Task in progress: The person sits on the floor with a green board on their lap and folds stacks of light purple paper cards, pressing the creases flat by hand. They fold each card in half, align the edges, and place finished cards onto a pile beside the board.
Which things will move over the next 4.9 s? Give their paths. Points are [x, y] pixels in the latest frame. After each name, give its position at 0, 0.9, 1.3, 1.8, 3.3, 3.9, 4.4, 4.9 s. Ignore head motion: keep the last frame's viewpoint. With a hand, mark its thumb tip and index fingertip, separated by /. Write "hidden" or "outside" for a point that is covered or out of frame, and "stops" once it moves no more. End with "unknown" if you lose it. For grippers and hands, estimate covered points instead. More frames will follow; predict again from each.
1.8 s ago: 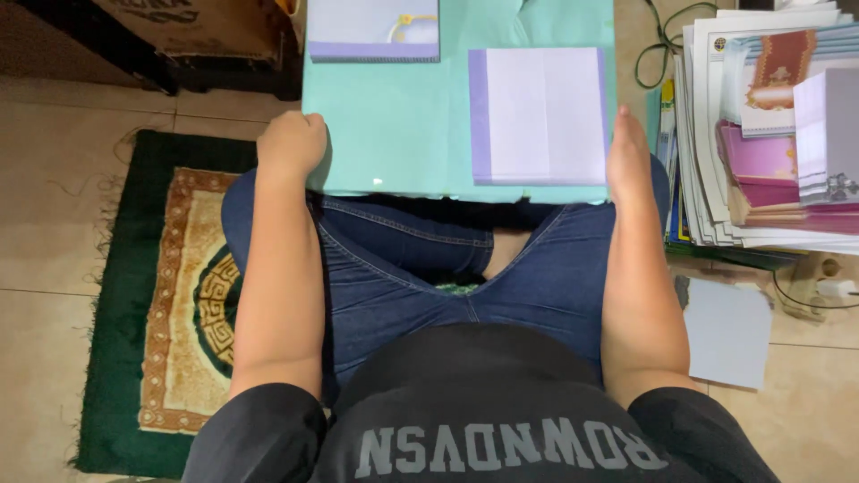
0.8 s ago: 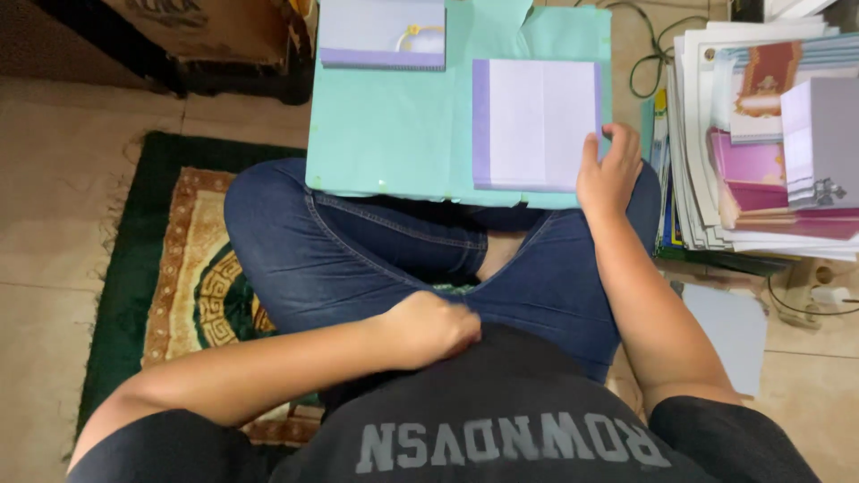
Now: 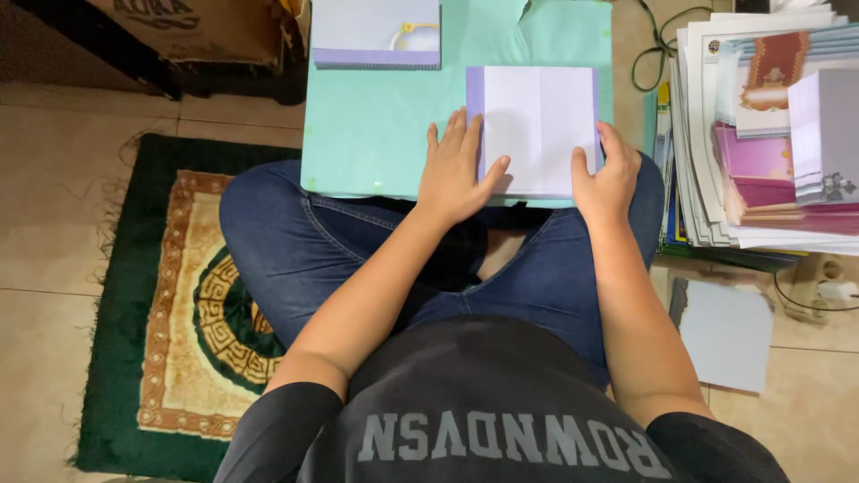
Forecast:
light purple paper card: [533, 129] [539, 138] [545, 138] [558, 136] [522, 138] [516, 136] stops
left hand: [510, 161]/[479, 120] [507, 171]/[499, 146] [546, 164]/[549, 123] [547, 164]/[547, 123] [527, 141]/[529, 105] [526, 149]/[530, 109] [527, 145]/[530, 108] [535, 127]/[535, 88]
right hand: [577, 151]/[598, 125] [581, 158]/[602, 134] [582, 157]/[603, 135] [590, 152]/[609, 128] [545, 173]/[538, 136] [540, 155]/[537, 117] [541, 126]/[542, 86] [542, 157]/[541, 117]

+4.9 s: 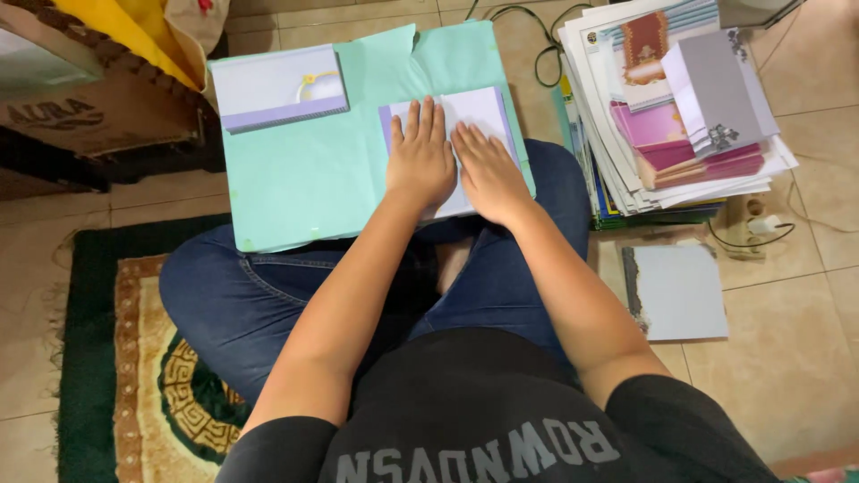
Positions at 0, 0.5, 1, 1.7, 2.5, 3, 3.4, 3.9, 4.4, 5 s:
light purple paper card: [417, 160] [416, 159] [419, 161] [421, 161] [423, 161] [429, 166] [322, 200] [309, 200] stops
left hand: [447, 145]/[439, 110] [445, 144]/[437, 110] [442, 143]/[434, 109] [446, 141]/[438, 108] [438, 119]/[436, 95] [430, 120]/[438, 114] [358, 156]/[344, 113] [379, 247]/[349, 188] [462, 162]/[459, 133] [468, 170]/[456, 135]
right hand: [463, 169]/[453, 134] [463, 175]/[452, 140] [468, 189]/[461, 150] [466, 193]/[457, 154] [467, 195]/[462, 157] [465, 188]/[468, 188] [463, 194]/[458, 169] [457, 200]/[459, 173] [473, 190]/[464, 172] [497, 178]/[518, 158]

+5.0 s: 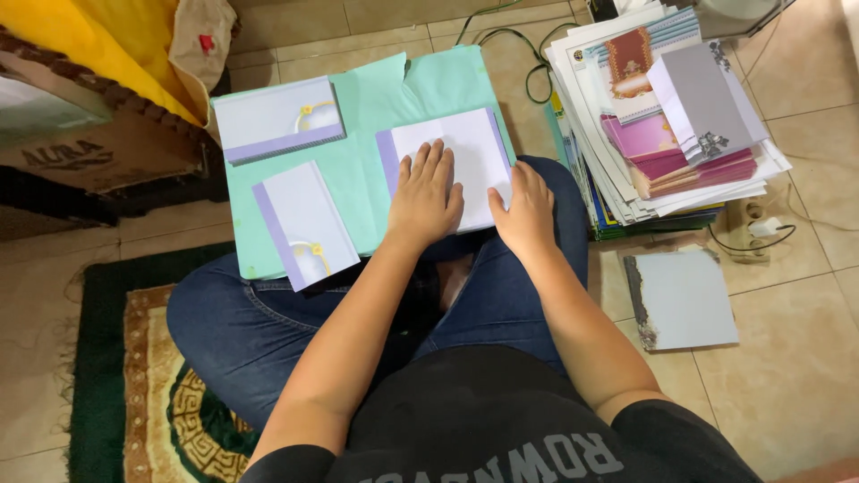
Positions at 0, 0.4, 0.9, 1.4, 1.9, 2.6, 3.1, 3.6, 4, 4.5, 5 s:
light purple paper card: [446, 176] [441, 173] [436, 178] [438, 180] [423, 181] [421, 184] [416, 184] stops
left hand: [461, 187]/[448, 153] [461, 170]/[448, 155] [452, 165]/[446, 154] [452, 167]/[446, 159] [432, 175]/[420, 137] [443, 174]/[440, 135] [436, 170]/[431, 136] [435, 166]/[426, 132] [435, 154]/[430, 120] [432, 149]/[423, 121] [430, 150]/[419, 122]
right hand: [490, 193]/[510, 172] [465, 200]/[467, 170] [461, 206]/[461, 175] [459, 229]/[485, 170] [466, 201]/[452, 173] [464, 215]/[453, 179] [459, 190]/[441, 156] [448, 158]/[433, 124] [461, 201]/[448, 165] [458, 194]/[442, 161] [455, 176]/[442, 141]

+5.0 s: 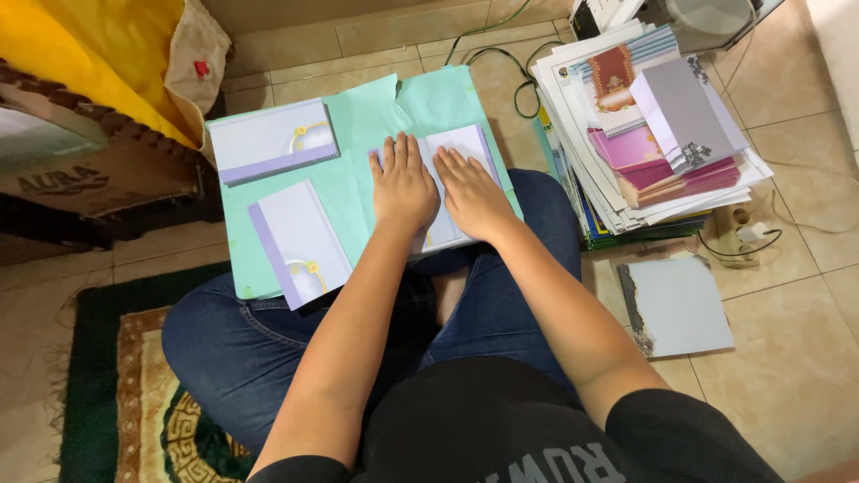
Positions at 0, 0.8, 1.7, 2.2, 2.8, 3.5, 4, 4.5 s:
light purple paper card: [408, 196] [409, 196] [408, 197] [409, 197] [407, 195] [409, 197] [346, 231] [308, 242]
left hand: [422, 167]/[411, 140] [423, 167]/[410, 140] [435, 178]/[434, 150] [439, 188]/[437, 160] [436, 193]/[428, 162] [448, 207]/[441, 173] [365, 271]/[382, 233] [408, 276]/[374, 227]
right hand: [448, 192]/[434, 158] [454, 219]/[440, 184] [445, 185]/[437, 151] [448, 188]/[438, 154] [442, 179]/[428, 151] [447, 168]/[436, 137] [454, 164]/[438, 149] [460, 189]/[480, 158]

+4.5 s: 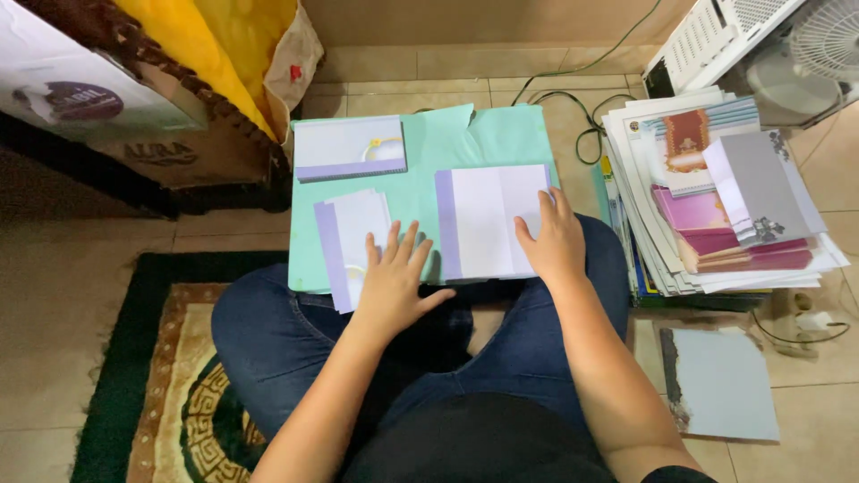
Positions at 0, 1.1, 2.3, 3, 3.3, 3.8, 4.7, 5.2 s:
light purple paper card: [497, 221] [484, 223] [468, 222] [464, 223] stops
left hand: [455, 297]/[429, 243] [506, 212]/[498, 195] [475, 205]/[447, 164] [490, 221]/[489, 189] [490, 206]/[486, 174] [485, 204]/[481, 174] stops
right hand: [517, 220]/[541, 193] [529, 229]/[511, 214] [496, 235]/[492, 206] [504, 235]/[492, 202] [504, 240]/[496, 207] [496, 202]/[487, 172] [499, 219]/[492, 188] [496, 205]/[487, 174]

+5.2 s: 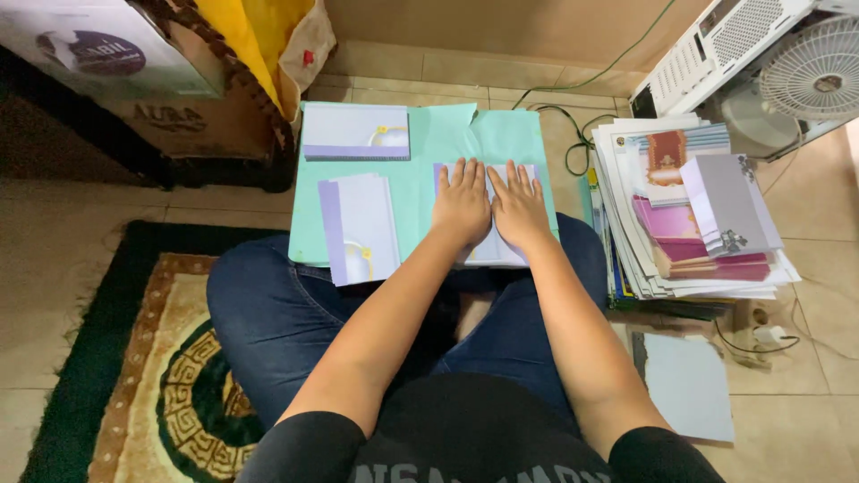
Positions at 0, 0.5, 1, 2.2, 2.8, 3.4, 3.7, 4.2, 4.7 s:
light purple paper card: [462, 215] [464, 214] [461, 216] [366, 228] [374, 230] stops
left hand: [484, 192]/[480, 166] [477, 192]/[472, 163] [481, 191]/[473, 167] [390, 248]/[401, 230] [505, 218]/[505, 194] [516, 213]/[497, 189] [503, 200]/[494, 187] [510, 206]/[496, 187] [506, 210]/[503, 193]
right hand: [496, 198]/[490, 169] [502, 247]/[492, 214] [496, 210]/[482, 182] [505, 204]/[504, 179] [509, 204]/[508, 181] [530, 218]/[549, 202] [496, 234]/[501, 212] [567, 206]/[562, 188] [505, 226]/[505, 199]

